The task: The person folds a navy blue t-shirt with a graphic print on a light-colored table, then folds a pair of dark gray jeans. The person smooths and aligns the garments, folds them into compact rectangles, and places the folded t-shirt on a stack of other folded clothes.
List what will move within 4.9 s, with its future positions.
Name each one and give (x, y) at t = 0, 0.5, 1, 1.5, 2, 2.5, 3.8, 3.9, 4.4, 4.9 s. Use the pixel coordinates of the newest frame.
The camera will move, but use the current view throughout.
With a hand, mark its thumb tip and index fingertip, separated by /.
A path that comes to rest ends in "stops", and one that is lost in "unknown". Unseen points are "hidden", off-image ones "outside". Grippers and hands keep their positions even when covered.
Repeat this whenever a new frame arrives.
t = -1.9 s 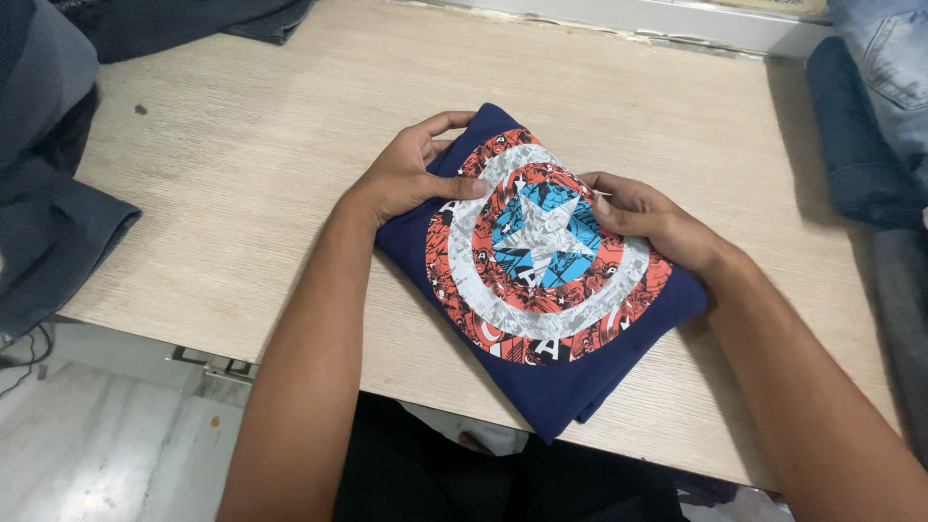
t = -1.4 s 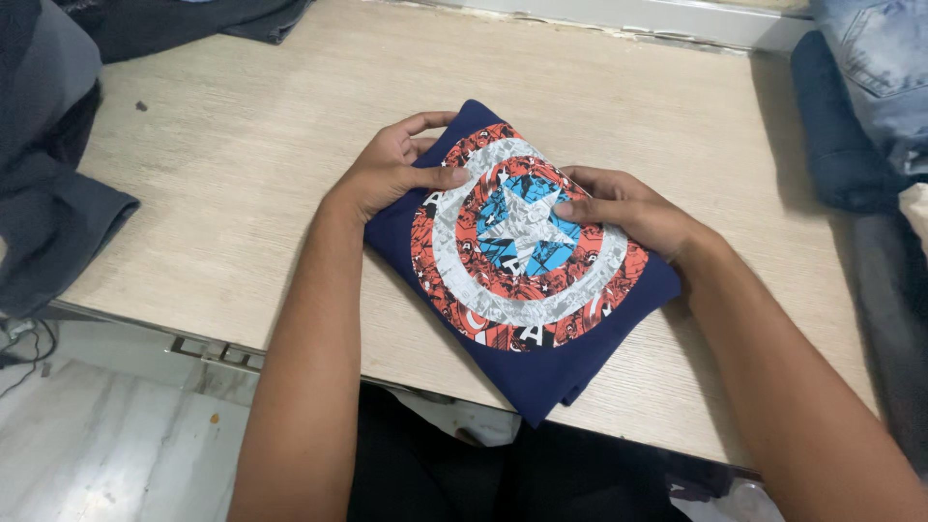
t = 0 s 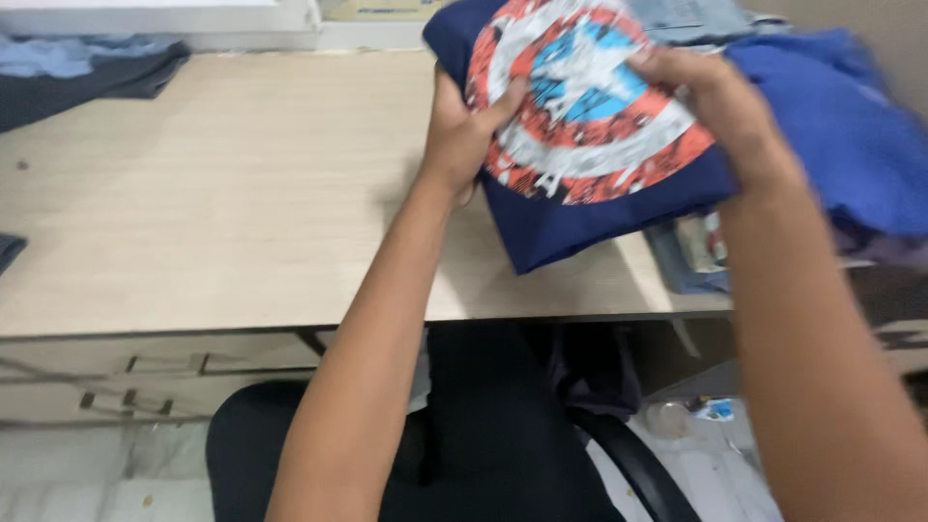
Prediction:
navy t-shirt with shield print: (583, 123) (915, 96) (857, 112) (849, 113) (754, 54) stops
dark gray faded jeans: (9, 251) (9, 251) (9, 251) (9, 251) (9, 251) (9, 251) outside (16, 139) (60, 135) (189, 123)
left hand: (523, 84)/(489, 43) (840, 31)/(793, 30) (833, 50)/(741, 54) (751, 36)/(704, 17) (500, 168)/(506, 160) (294, 156)/(290, 145) (232, 132)/(223, 112) (263, 137)/(265, 121) (288, 156)/(286, 147) (285, 131)/(272, 118)
right hand: (648, 70)/(628, 71) outside (865, 26)/(845, 28) (838, 39)/(828, 34) (532, 147)/(522, 140) (326, 153)/(331, 150) (237, 89)/(242, 81) (233, 78)/(245, 54) (238, 98)/(247, 104) (414, 69)/(412, 71)

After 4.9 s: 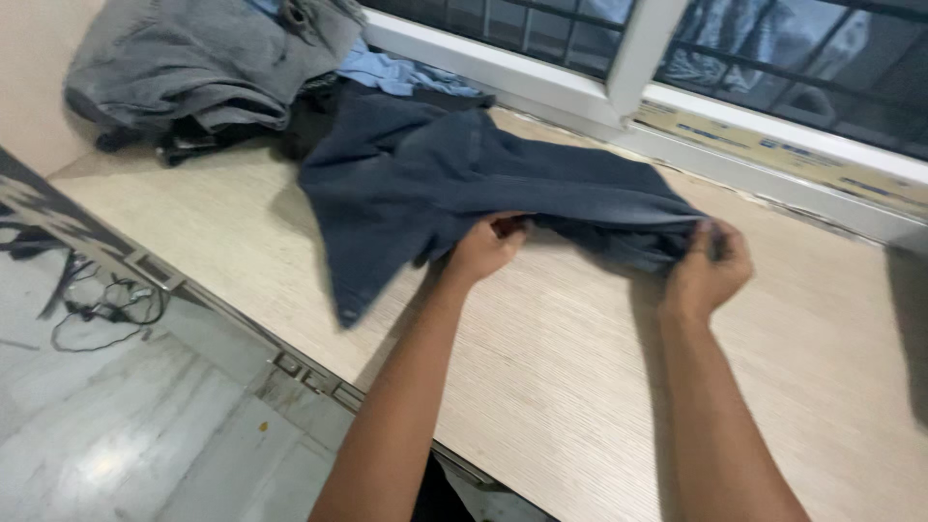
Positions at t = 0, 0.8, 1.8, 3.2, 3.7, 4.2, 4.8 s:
dark gray faded jeans: (457, 188) (554, 172) (620, 354) (723, 385) (744, 277) (907, 362) (650, 370)
left hand: (536, 230)/(528, 210) (485, 184)/(444, 177) (575, 351)/(589, 306) (832, 150)/(793, 104) unknown
right hand: (704, 222)/(700, 223) (659, 261)/(705, 224) (709, 239)/(756, 182) outside (918, 302)/(859, 221) outside (835, 350)/(845, 316)

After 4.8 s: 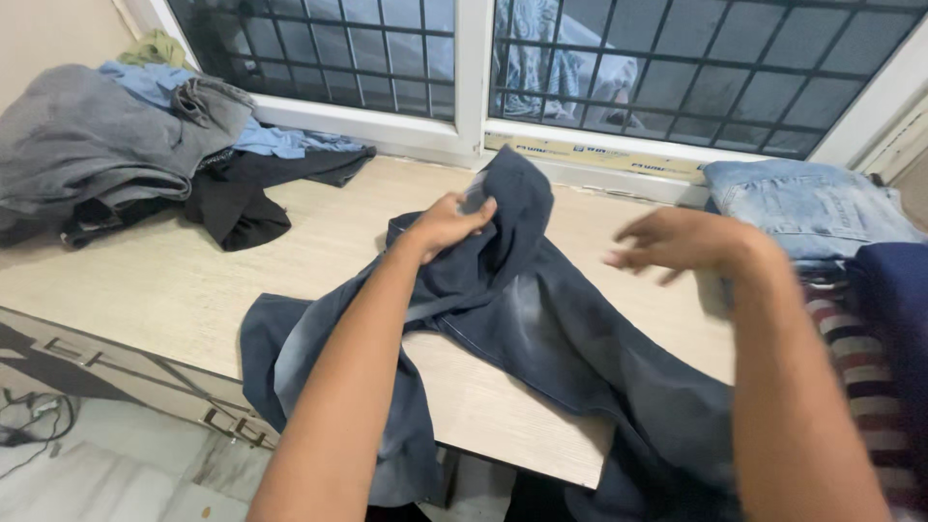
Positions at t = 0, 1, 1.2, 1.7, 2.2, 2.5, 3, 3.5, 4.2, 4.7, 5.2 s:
dark gray faded jeans: (500, 312) (463, 306) (462, 305) (454, 294) (452, 304) stops
left hand: (498, 210)/(467, 202) (378, 218)/(402, 220) (391, 246)/(405, 237) (369, 178)/(372, 149) (417, 212)/(416, 198) (443, 237)/(450, 227) (463, 263)/(466, 250) (460, 271)/(470, 257) (460, 267)/(464, 256) (457, 283)/(459, 265) (454, 268)/(457, 255)
right hand: (600, 259)/(618, 241) (547, 228)/(579, 220) (554, 213)/(574, 207) (562, 207)/(577, 199) (552, 216)/(570, 188) (463, 241)/(468, 218) (483, 252)/(495, 231) (505, 247)/(505, 219) (499, 244)/(502, 213) (461, 252)/(474, 201) (447, 278)/(479, 272)

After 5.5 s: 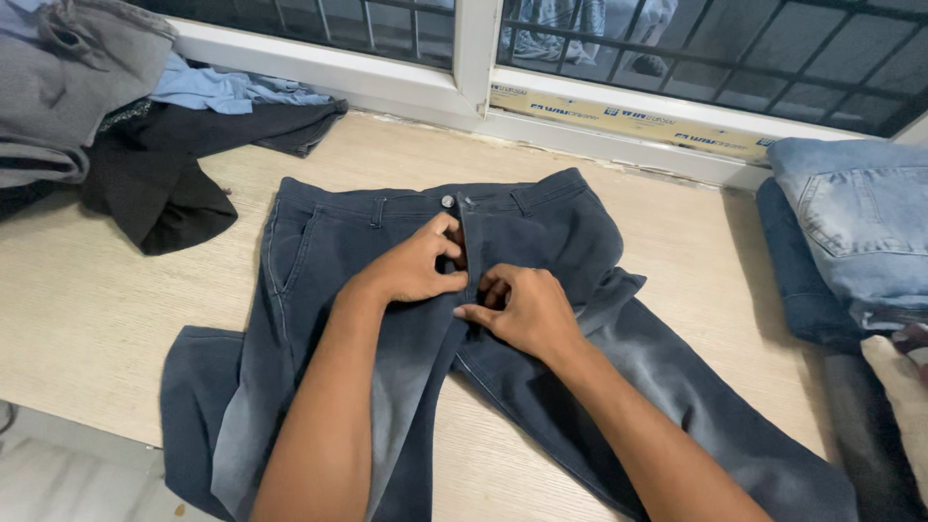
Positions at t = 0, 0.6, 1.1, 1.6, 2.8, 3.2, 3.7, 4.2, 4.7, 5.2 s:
left hand: (465, 284)/(462, 271) (459, 276)/(455, 264) (458, 291)/(451, 277) (458, 276)/(448, 264) (461, 267)/(458, 242) (460, 265)/(456, 250) (449, 255)/(448, 243) (435, 239)/(435, 230) (435, 226)/(430, 224) (445, 221)/(441, 217)
right hand: (459, 318)/(487, 295) (472, 314)/(480, 295) (472, 317)/(480, 295) (472, 317)/(479, 293) (476, 271)/(483, 281) (461, 281)/(480, 282) (452, 301)/(477, 298) (457, 317)/(482, 310) (467, 338)/(487, 332) (449, 326)/(483, 330)

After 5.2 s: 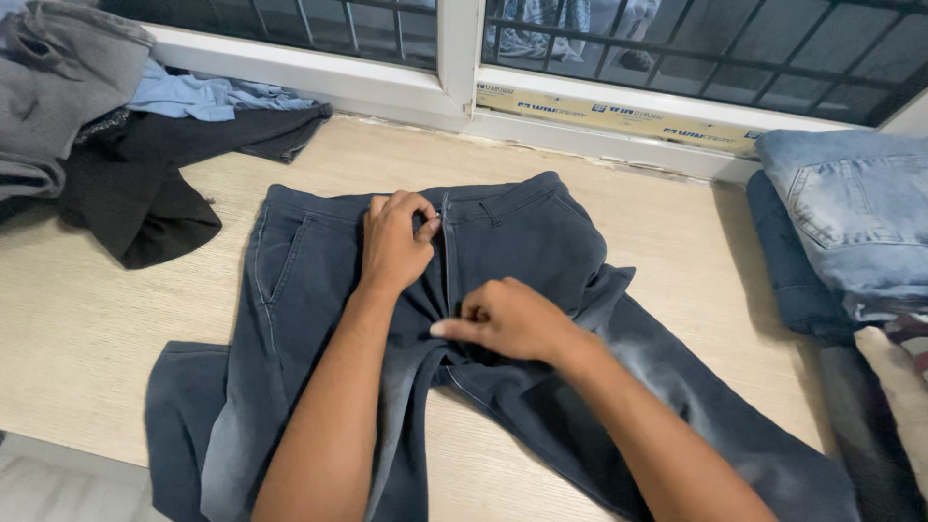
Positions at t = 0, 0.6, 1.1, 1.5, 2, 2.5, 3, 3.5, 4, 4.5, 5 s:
left hand: (437, 225)/(432, 221) (449, 229)/(446, 218) (458, 243)/(448, 221) (459, 246)/(449, 232) (440, 230)/(444, 206) (436, 209)/(436, 196) (460, 226)/(458, 200) (451, 216)/(451, 210) (453, 213)/(441, 213) (454, 215)/(449, 204) (453, 216)/(448, 208)
right hand: (444, 331)/(478, 334) (461, 221)/(470, 192) (474, 211)/(467, 207) (470, 218)/(474, 225) (467, 232)/(471, 221) (470, 232)/(477, 228) (467, 233)/(472, 229) (467, 233)/(469, 229) (464, 233)/(463, 225) (469, 226)/(463, 217) (471, 231)/(461, 212)

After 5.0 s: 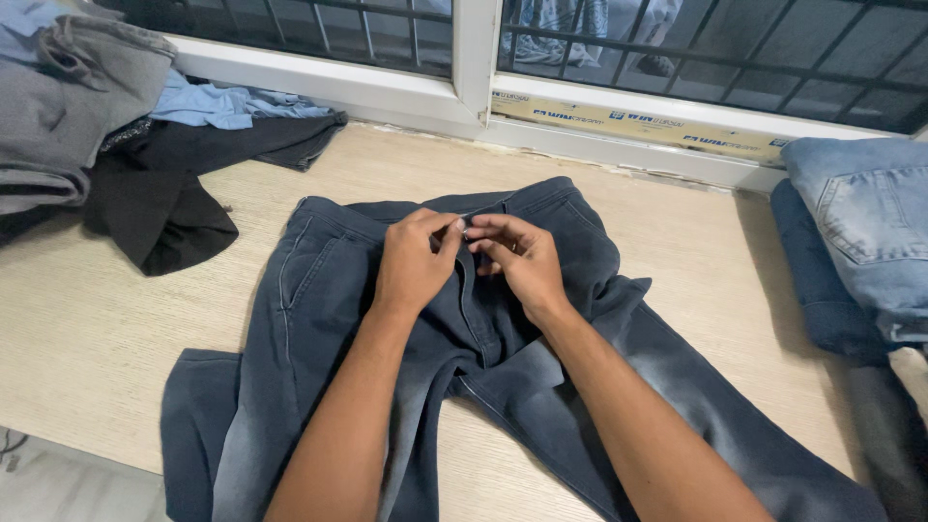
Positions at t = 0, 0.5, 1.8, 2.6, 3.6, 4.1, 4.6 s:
dark gray faded jeans: (461, 362) (463, 363) (460, 361) (468, 346) (450, 316) (406, 279) (338, 299)
left hand: (465, 225)/(460, 217) (456, 220)/(455, 214) (466, 221)/(465, 214) (368, 236)/(342, 209) (479, 235)/(479, 205) (418, 190)/(413, 163) (257, 184)/(239, 169)
right hand: (483, 241)/(473, 221) (476, 236)/(471, 222) (480, 234)/(482, 229) (525, 227)/(547, 203) (412, 502)/(435, 442) (422, 466)/(419, 457) (736, 393)/(619, 354)

